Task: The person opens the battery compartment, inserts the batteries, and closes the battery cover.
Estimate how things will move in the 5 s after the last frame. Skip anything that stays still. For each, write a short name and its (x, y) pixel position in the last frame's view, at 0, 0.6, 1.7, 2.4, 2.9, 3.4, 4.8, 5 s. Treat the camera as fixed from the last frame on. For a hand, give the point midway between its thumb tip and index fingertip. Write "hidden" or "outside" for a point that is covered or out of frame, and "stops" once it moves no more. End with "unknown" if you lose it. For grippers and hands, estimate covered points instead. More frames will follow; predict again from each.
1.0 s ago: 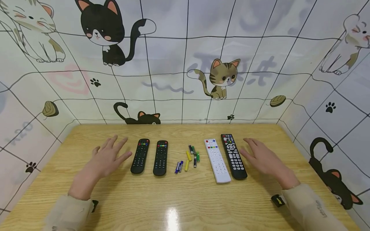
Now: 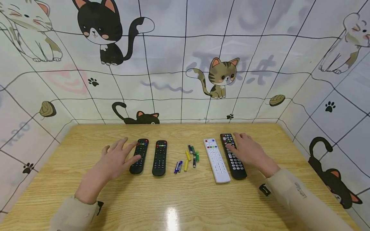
long black remote control: (233, 156) (233, 156) (234, 157) (235, 153) (231, 151) (223, 152) (206, 154) (204, 154)
left hand: (141, 149) (144, 151) (150, 153) (157, 157) (169, 161) (179, 166) (198, 167) (199, 166)
right hand: (233, 139) (229, 139) (229, 139) (231, 135) (228, 132) (221, 131) (204, 133) (202, 134)

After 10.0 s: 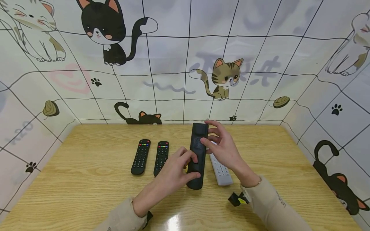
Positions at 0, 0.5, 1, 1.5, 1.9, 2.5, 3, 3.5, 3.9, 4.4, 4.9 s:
black battery cover: (196, 175) (196, 173) (196, 173) (196, 174) (197, 175) (187, 179) (179, 184) (176, 189) (174, 193) stops
left hand: (201, 169) (200, 169) (200, 167) (201, 168) (201, 169) (193, 175) (185, 179) (182, 183) (180, 185) (179, 187) (180, 183)

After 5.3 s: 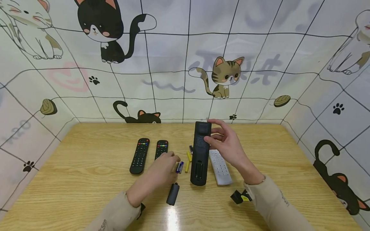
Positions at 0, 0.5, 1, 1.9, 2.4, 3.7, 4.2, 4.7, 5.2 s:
blue and silver battery: (178, 167) (178, 167) (179, 167) (179, 165) (184, 167) (194, 176) stops
left hand: (180, 169) (181, 169) (181, 170) (181, 165) (187, 168) (198, 176) stops

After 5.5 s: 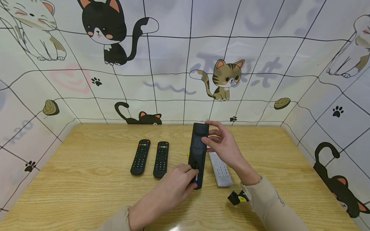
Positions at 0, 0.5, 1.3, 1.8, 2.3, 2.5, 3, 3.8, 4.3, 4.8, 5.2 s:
left hand: (200, 179) (201, 178) (197, 166) (198, 165) (198, 165) (198, 164) (198, 164) (198, 163) (198, 165) (189, 165) (184, 167)

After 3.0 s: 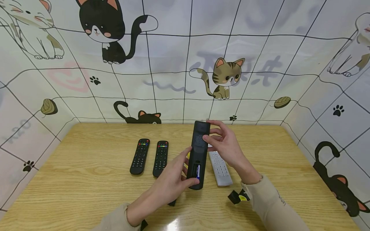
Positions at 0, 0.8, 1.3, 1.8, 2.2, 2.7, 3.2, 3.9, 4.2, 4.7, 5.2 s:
left hand: (198, 163) (198, 163) (198, 164) (189, 164) (184, 166) (185, 169) (183, 171) (183, 168) stops

